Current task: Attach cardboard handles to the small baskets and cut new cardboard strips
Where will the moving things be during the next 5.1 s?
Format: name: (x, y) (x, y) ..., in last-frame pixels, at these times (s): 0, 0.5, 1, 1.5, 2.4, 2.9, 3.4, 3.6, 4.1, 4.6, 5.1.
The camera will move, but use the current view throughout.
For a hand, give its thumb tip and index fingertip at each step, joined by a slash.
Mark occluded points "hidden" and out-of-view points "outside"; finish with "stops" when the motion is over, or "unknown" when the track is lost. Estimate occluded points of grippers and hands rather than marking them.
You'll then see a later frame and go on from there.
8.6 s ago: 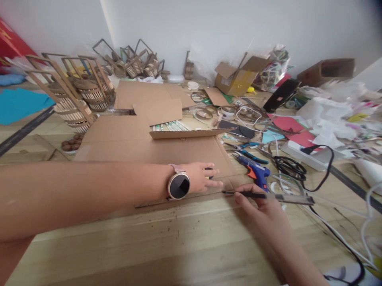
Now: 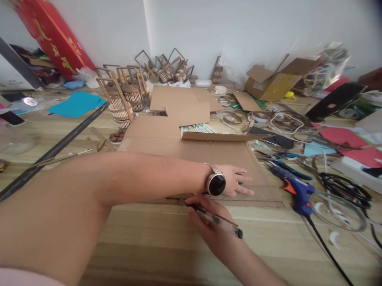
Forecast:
black pen with clear barrel: (212, 217) (238, 211) (262, 205) (284, 200) (255, 200) (242, 180) (244, 196) (244, 195) (216, 195) (212, 198) (212, 200)
long cardboard strip: hidden (223, 198) (220, 198) (217, 182) (204, 180) (200, 166) (196, 174) (196, 171) (173, 195) (166, 190) (164, 192)
large flattened cardboard box: (185, 156) (185, 156) (185, 156) (185, 156) (185, 156) (183, 157) (188, 157) (196, 155) stops

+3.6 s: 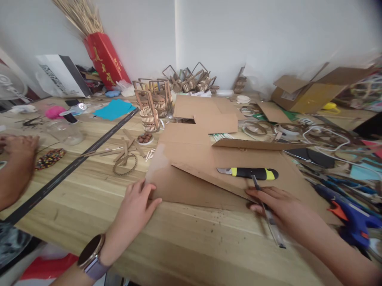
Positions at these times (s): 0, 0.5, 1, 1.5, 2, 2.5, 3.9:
black pen with clear barrel: (267, 211) (235, 206) (230, 208) (231, 210) stops
long cardboard strip: (214, 179) (190, 198) (184, 192) stops
left hand: (156, 196)/(153, 192) (162, 190)/(170, 182) (149, 192)/(152, 191) (143, 193)/(149, 191) (144, 191)/(148, 186) (145, 189)/(148, 185) (145, 193)/(149, 187)
right hand: (252, 203)/(246, 194) (229, 194)/(217, 191) (223, 198)/(214, 195) (222, 201)/(213, 196) stops

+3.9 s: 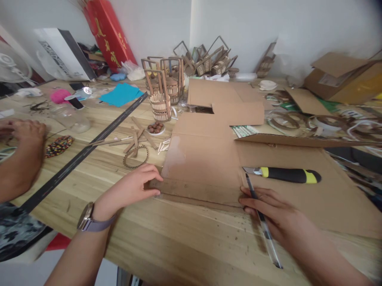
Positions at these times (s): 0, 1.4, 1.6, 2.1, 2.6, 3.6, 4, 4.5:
black pen with clear barrel: (262, 219) (262, 219) (262, 219) (261, 217) (275, 223) (180, 203) (180, 206) (178, 208)
long cardboard strip: (201, 194) (201, 193) (202, 195) (203, 196) (205, 195) (214, 198) stops
left hand: (159, 189)/(162, 183) (159, 190)/(161, 184) (158, 190)/(161, 189) (171, 190)/(195, 191) (170, 192)/(203, 191) (171, 187)/(202, 191) stops
right hand: (251, 207)/(239, 203) (251, 207)/(239, 202) (250, 207)/(238, 203) (249, 207)/(238, 203) (250, 217)/(228, 196) (164, 202)/(156, 199) (164, 204)/(155, 199) (164, 205)/(154, 199)

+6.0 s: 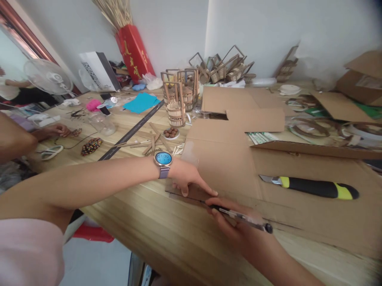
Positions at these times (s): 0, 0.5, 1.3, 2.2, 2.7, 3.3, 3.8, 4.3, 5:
black pen with clear barrel: (238, 215) (305, 230) (201, 210) (333, 236) (266, 222) outside (347, 152) stops
long cardboard strip: (230, 201) (229, 204) (230, 204) (225, 201) (225, 201) (224, 200) (233, 200) (231, 175) (215, 174)
large flattened cardboard box: (255, 167) (255, 167) (255, 167) (255, 167) (255, 167) (255, 167) (255, 167) (253, 165) (241, 166)
right hand: (215, 210)/(205, 205) (256, 219)/(251, 214) (186, 205)/(176, 201) (286, 234)/(277, 226) (235, 214)/(227, 211) (355, 238)/(343, 223) (334, 195)/(324, 187) outside (337, 206)/(327, 197)

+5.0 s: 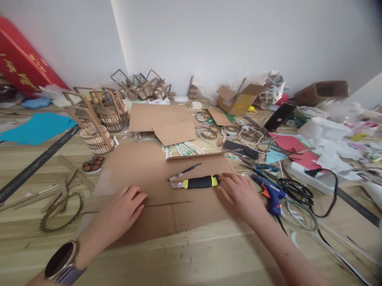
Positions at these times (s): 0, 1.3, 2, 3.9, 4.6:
long cardboard strip: (143, 199) (134, 198) stops
black and yellow utility knife: (197, 183) (210, 210) (200, 214) (203, 215) (203, 215)
black smartphone: (241, 149) (241, 149) (241, 149) hidden (259, 182)
left hand: (140, 202)/(145, 200) (155, 245)/(167, 228) (147, 245)/(161, 229) (164, 245)/(165, 232) (162, 243)/(164, 230)
right hand: (221, 186)/(218, 180) (206, 205)/(206, 217) (198, 218)/(193, 217) unknown

